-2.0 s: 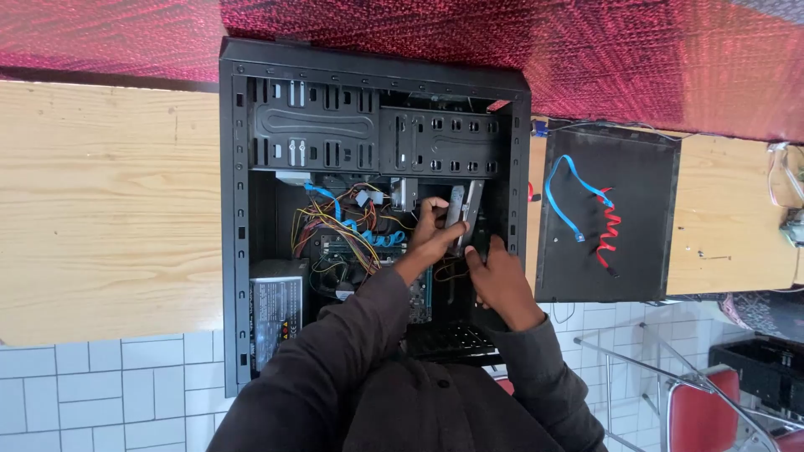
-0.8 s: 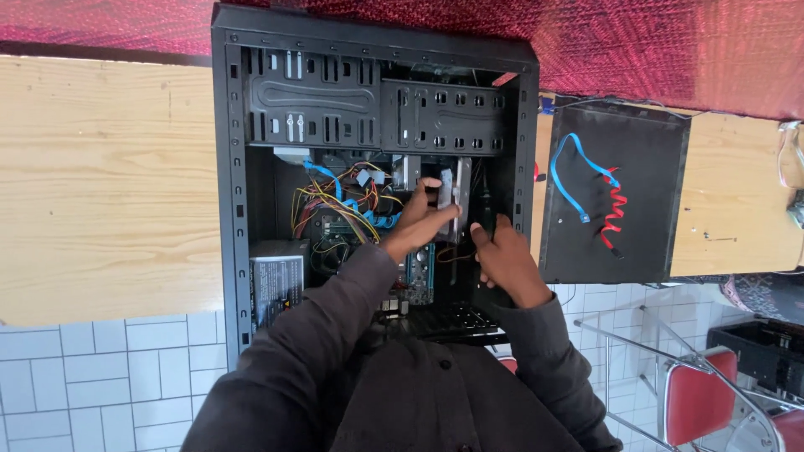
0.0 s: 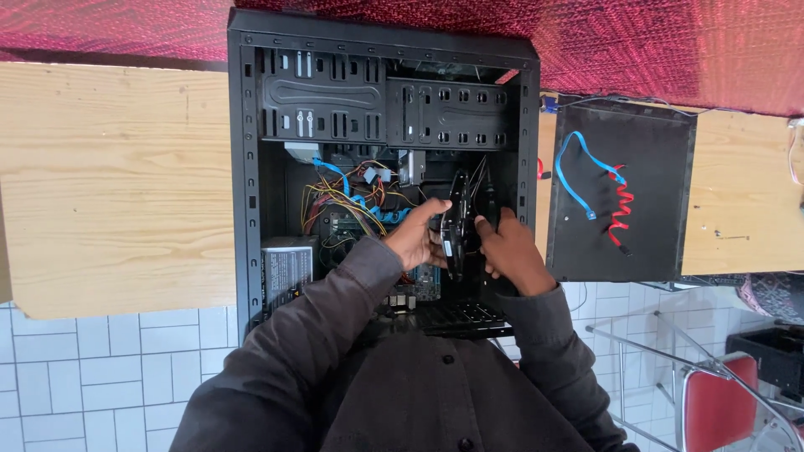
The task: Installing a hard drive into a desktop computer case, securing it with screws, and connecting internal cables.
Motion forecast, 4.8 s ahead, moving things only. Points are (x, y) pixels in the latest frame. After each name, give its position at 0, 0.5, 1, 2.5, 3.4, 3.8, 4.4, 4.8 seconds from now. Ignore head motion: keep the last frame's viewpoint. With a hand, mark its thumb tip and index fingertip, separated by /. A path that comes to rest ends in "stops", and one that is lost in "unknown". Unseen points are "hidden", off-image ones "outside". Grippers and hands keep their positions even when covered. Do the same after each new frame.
3.5-inch hard drive: (456, 226) (437, 212) (411, 200) (448, 240) (460, 218) (462, 200) (472, 191) (471, 191)
left hand: (451, 204)/(454, 218) (398, 178)/(436, 196) (392, 237)/(381, 184) (458, 278)/(431, 208) (471, 228)/(453, 187) (470, 208)/(449, 182) (476, 197)/(451, 174) (474, 199)/(451, 176)

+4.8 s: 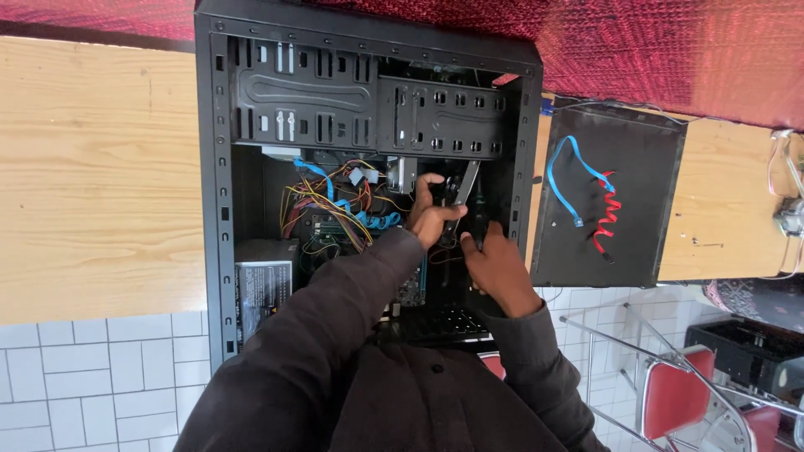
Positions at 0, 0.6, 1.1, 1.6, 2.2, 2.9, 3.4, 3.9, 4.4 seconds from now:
3.5-inch hard drive: (461, 198) (450, 200) (453, 200) (432, 243) (412, 265) (450, 215) (451, 207) (455, 203) (451, 199)
left hand: (465, 207)/(441, 181) (460, 206)/(436, 192) (465, 204)/(434, 185) (410, 254)/(415, 225) (396, 236)/(443, 239) (465, 227)/(438, 181) (468, 218)/(441, 178) (473, 214)/(443, 173) (472, 211)/(439, 174)

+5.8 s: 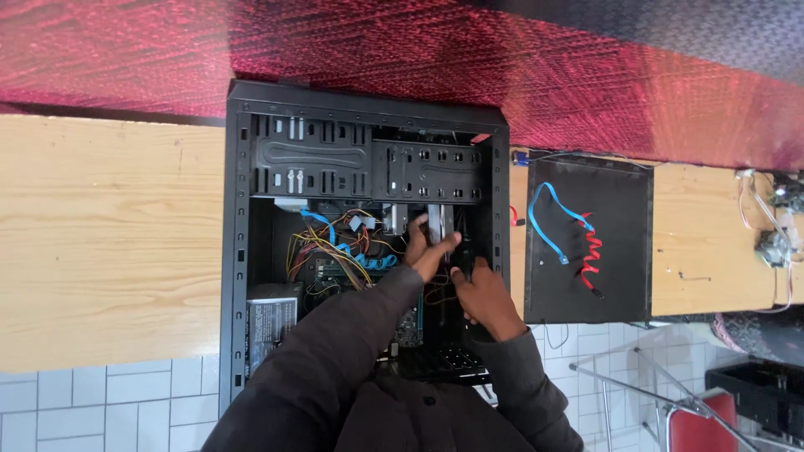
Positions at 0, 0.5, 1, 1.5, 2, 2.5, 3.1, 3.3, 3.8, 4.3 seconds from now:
3.5-inch hard drive: (440, 225) (439, 216) (441, 211) stops
screwdriver with dark green handle: (465, 250) (468, 249) (468, 247) (468, 246) (615, 325) (605, 317) (590, 314) (590, 312) (592, 311) (602, 313)
right hand: (454, 269)/(474, 266) (458, 267)/(476, 266) (460, 266)/(476, 263) (460, 271)/(473, 270) (604, 371)/(607, 350) (621, 341)/(637, 338) (608, 340)/(622, 334) (608, 338)/(622, 332) (609, 337)/(623, 332) (631, 344)/(641, 340)

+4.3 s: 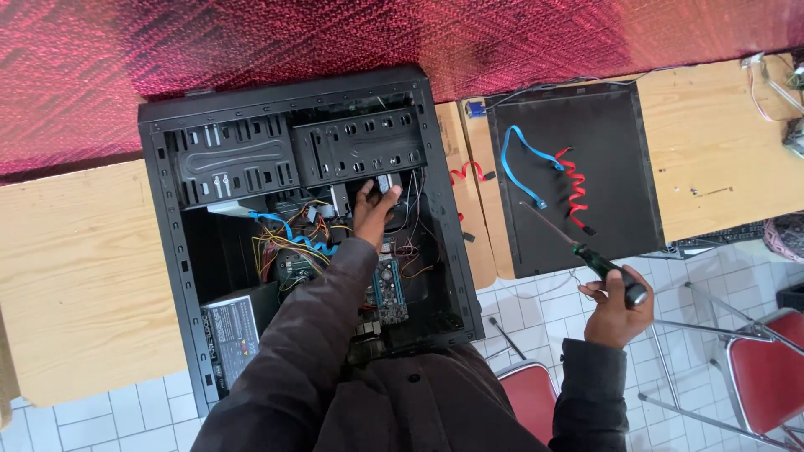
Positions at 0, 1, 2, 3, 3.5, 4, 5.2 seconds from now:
screwdriver with dark green handle: (580, 250) (534, 257) (548, 268) (552, 272) (554, 272) (555, 274) (480, 272)
left hand: (399, 188)/(373, 182) (401, 232)/(399, 203) (375, 253)/(385, 231) (385, 239)/(386, 242) (380, 237)/(382, 239) (365, 272)/(361, 269) (271, 323)/(263, 327)
right hand: (616, 275)/(626, 270) (603, 281)/(589, 263) (616, 294)/(600, 277) (621, 298)/(604, 283) (622, 300)/(606, 283) (628, 294)/(607, 279) (534, 256)/(506, 246)

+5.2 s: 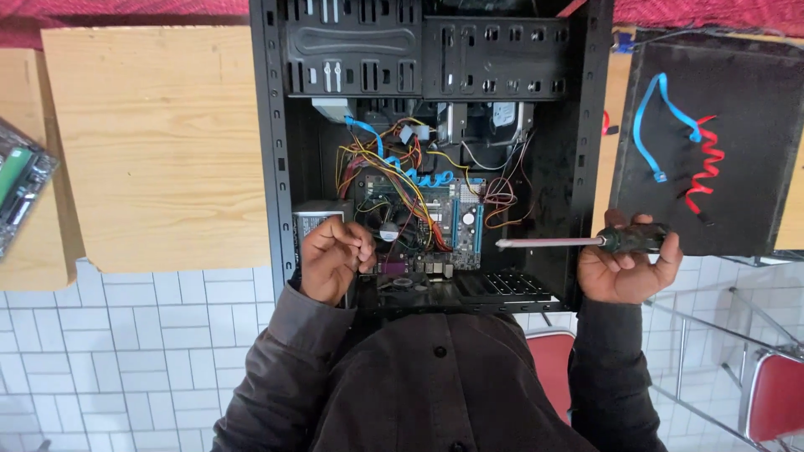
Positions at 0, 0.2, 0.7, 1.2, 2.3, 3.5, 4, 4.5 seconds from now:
screwdriver with dark green handle: (595, 241) (590, 248) (608, 229) (727, 228) (656, 228) (639, 258) (594, 308) (574, 312)
small silver screw: hidden hidden hidden hidden hidden hidden (513, 300) (484, 281)
left hand: (355, 245)/(348, 248) (352, 241)/(349, 246) (352, 241)/(350, 244) (354, 241)/(355, 243) (353, 241)/(348, 239) (540, 334)/(537, 322) (505, 317)/(506, 296) (478, 293)/(486, 272)
right hand: (673, 238)/(644, 220) (670, 237)/(640, 219) (670, 237)/(650, 213) (688, 251)/(696, 204) (625, 248)/(630, 246) (615, 310)/(579, 296) (601, 331)/(581, 300) (585, 335)/(563, 303)

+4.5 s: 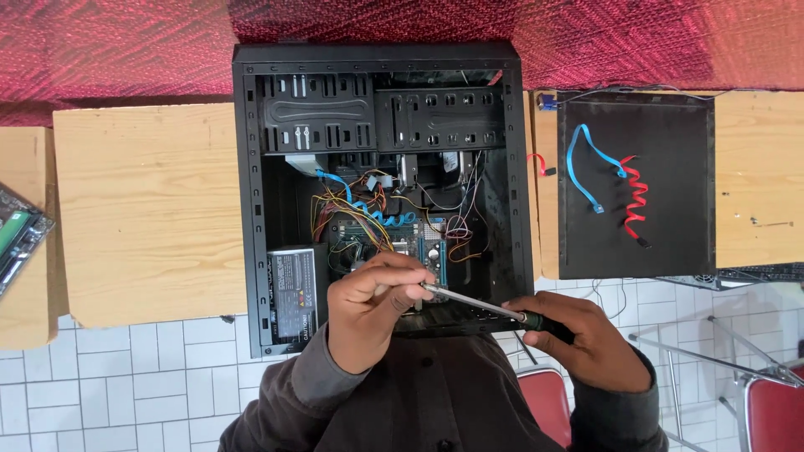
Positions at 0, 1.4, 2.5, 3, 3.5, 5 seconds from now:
screwdriver with dark green handle: (513, 315) (477, 290) (576, 209) (573, 166) (571, 159) (530, 89)
small silver screw: (422, 284) (365, 240) (480, 151) (476, 141) (475, 141) hidden
left hand: (418, 294)/(424, 275) (357, 239)/(366, 236) (474, 185)/(476, 172) (472, 166)/(452, 155) stops
right hand: (522, 334)/(504, 309) (552, 364)/(534, 304) (620, 233)/(612, 212) (609, 175)/(614, 160) (603, 166)/(607, 153) (545, 60)/(568, 54)

